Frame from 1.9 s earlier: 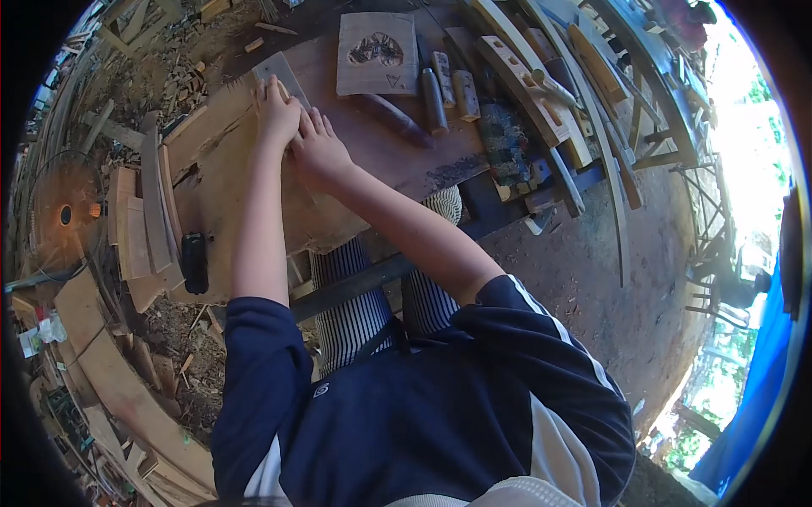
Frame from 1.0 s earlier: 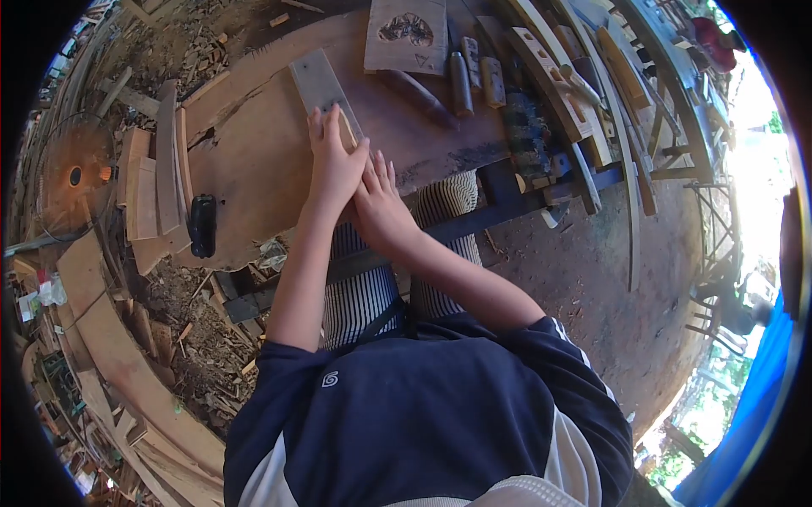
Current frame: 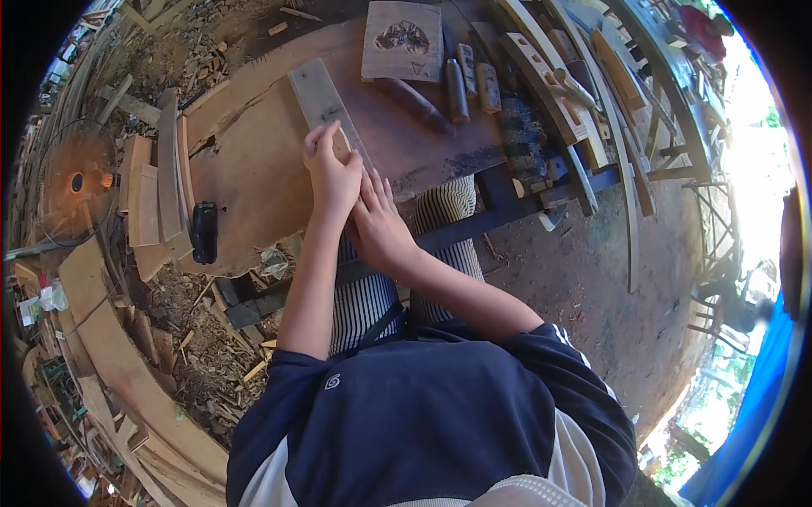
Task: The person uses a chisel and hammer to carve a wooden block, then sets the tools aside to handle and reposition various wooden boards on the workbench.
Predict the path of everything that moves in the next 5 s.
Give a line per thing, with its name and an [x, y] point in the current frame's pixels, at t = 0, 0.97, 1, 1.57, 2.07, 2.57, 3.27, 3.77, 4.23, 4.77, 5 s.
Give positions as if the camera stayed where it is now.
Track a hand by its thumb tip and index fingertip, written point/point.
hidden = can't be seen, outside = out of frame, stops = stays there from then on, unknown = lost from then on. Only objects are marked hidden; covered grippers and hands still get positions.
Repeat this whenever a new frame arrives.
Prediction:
long pale wooden block: [354, 175] [384, 206] [390, 213] [431, 251] [426, 256] [403, 231] [318, 95] [363, 179] [364, 184] stops
left hand: [351, 151]/[334, 125] [149, 349]/[192, 236] [127, 471]/[132, 373] unknown
right hand: [350, 223]/[351, 181] [391, 251]/[386, 213] [398, 262]/[394, 224] [434, 299]/[439, 262] [431, 302]/[432, 267] [409, 282]/[405, 248] [314, 144]/[315, 102] [362, 234]/[359, 192] [364, 239]/[363, 195] stops

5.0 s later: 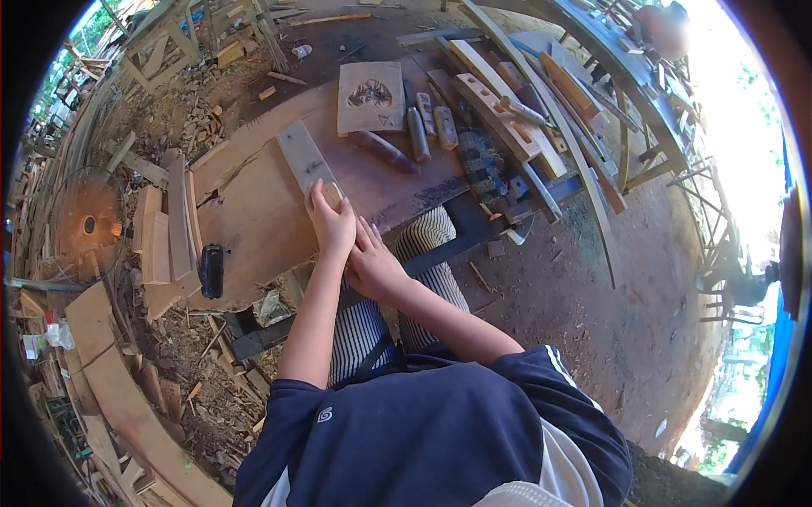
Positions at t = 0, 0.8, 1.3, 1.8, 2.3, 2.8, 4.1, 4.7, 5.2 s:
long pale wooden block: [344, 223] [328, 193] [330, 193] [331, 194] [331, 194] [325, 184] [335, 222] [307, 161] [315, 174]
left hand: [342, 198]/[318, 179] [320, 159]/[301, 142] [322, 158]/[303, 144] [321, 159]/[303, 145] [321, 159]/[303, 144] [322, 158]/[299, 143] [331, 196]/[307, 176] [305, 142]/[287, 125] [312, 151]/[293, 133]
right hand: [353, 270]/[344, 232] [377, 189]/[354, 159] [548, 470]/[545, 483] [527, 451]/[538, 460] [505, 365]/[511, 388] [329, 221]/[337, 165] [340, 261]/[343, 211] [305, 200]/[313, 151] [324, 207]/[322, 162]

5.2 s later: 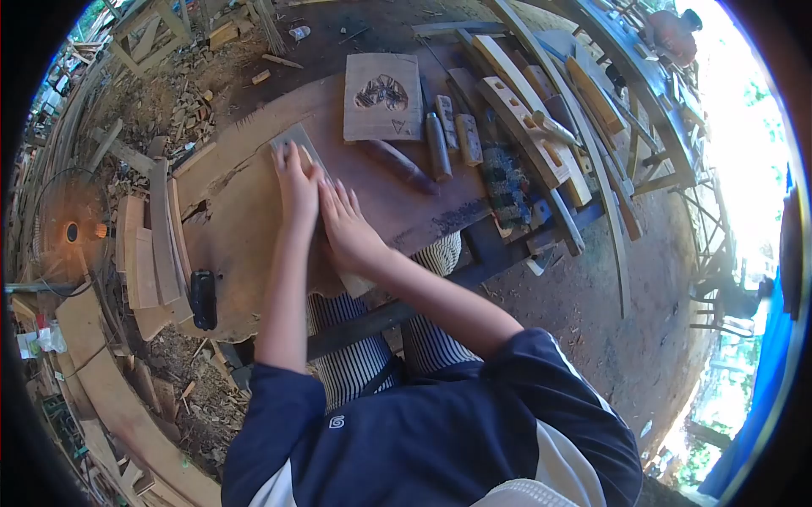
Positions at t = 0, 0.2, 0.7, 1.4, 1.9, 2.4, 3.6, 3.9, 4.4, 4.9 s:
long pale wooden block: [317, 191] [288, 136] [351, 267] [350, 263] [290, 134] [353, 262] [289, 135] [347, 258] [291, 130] [351, 252]
left hand: [313, 161]/[290, 139] [293, 116]/[275, 98] [343, 226]/[314, 202] [340, 223]/[313, 195] [294, 117]/[276, 98] [349, 221]/[322, 193] [294, 109]/[277, 90] [337, 222]/[312, 194] [298, 104]/[281, 83] [345, 218]/[320, 191]
right hand: [329, 234]/[327, 181] [295, 180]/[300, 129] [359, 302]/[360, 253] [352, 298]/[357, 246] [295, 174]/[301, 128] [358, 294]/[365, 243] [290, 168]/[299, 120] [355, 301]/[353, 249] [293, 160]/[302, 114] [353, 296]/[362, 238]

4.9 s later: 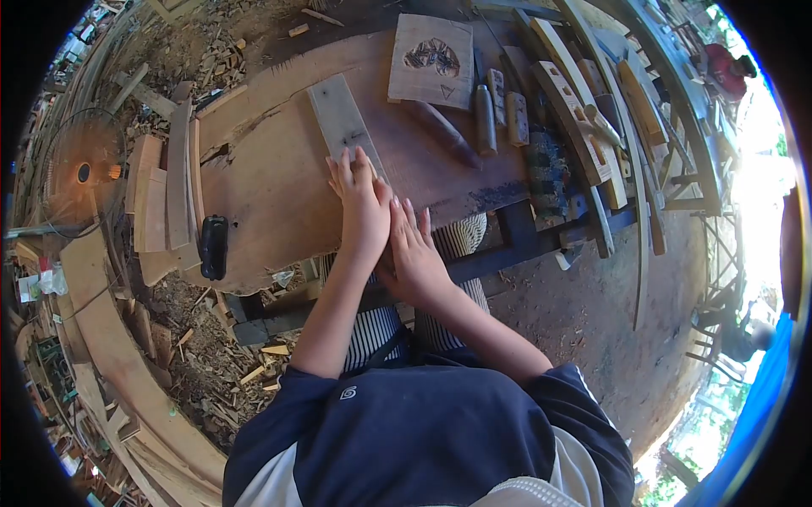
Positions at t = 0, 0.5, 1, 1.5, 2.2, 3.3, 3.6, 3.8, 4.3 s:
long pale wooden block: [382, 214] [347, 127] [373, 199] [375, 198] [395, 240] [369, 188] [338, 108] [367, 194] [350, 136]
left hand: [379, 178]/[357, 145] [351, 89]/[334, 62] [369, 162]/[350, 133] [368, 160]/[351, 133] [392, 185]/[376, 150] [367, 145]/[350, 115] [339, 80]/[326, 57] [365, 150]/[347, 118] [349, 103]/[334, 79]
right hand: [377, 261]/[397, 201] [346, 162]/[364, 107] [389, 148]/[391, 143] [419, 91]/[421, 66] [386, 272]/[401, 218] [377, 234]/[384, 174] [342, 154]/[351, 96] [371, 243]/[380, 178] [355, 184]/[362, 126]

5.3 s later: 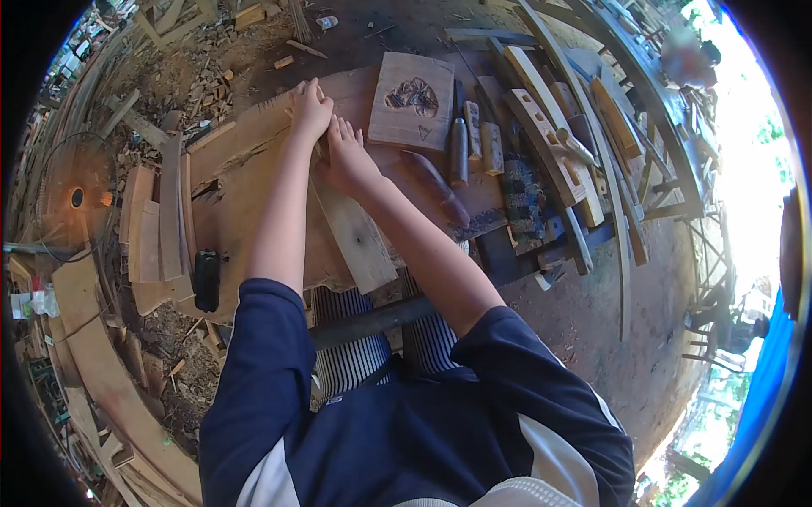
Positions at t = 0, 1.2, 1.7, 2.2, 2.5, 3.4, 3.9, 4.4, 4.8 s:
long pale wooden block: [325, 131] [334, 156] [365, 233] [347, 191] [377, 257] [374, 272] [337, 162] [376, 252] [335, 139]
left hand: [326, 99]/[314, 80] [335, 123]/[321, 101] [358, 182]/[342, 156] [345, 151]/[331, 124] [372, 221]/[351, 192] [369, 225]/[350, 199] [333, 123]/[318, 103] [366, 204]/[350, 177] [336, 108]/[325, 89]
right hand: [319, 167]/[338, 117] [330, 198]/[347, 149] [359, 268]/[374, 216] [341, 232]/[354, 176] [373, 303]/[380, 249] [375, 311]/[381, 256] [339, 203]/[348, 148] [376, 294]/[381, 232] [335, 188]/[349, 128]

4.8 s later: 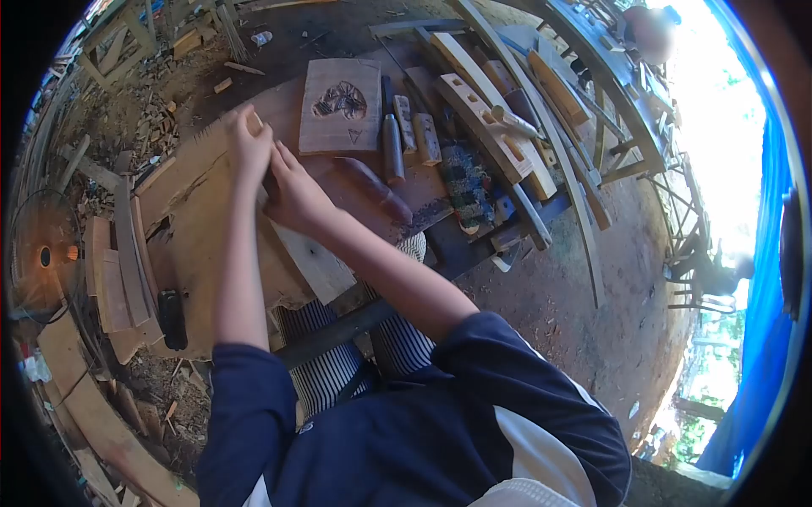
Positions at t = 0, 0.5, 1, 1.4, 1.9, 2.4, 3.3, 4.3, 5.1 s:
long pale wooden block: [266, 158] [302, 224] [296, 244] [286, 228] [297, 221] [274, 184] [254, 147] [265, 171] [253, 154]
left hand: [265, 127]/[252, 110] [289, 178]/[273, 156] [285, 197]/[268, 174] [270, 185]/[251, 163] [287, 177]/[268, 151] [268, 135]/[257, 119] [241, 109]/[246, 104] [248, 132]/[242, 122] [243, 108]/[248, 119]
right hand: [271, 207]/[275, 146] [305, 262]/[304, 202] [305, 287]/[299, 224] [304, 205]/[295, 177] [324, 158]/[314, 135] [267, 228]/[270, 160] [255, 187]/[256, 123] [264, 213]/[260, 149] [250, 187]/[252, 130]

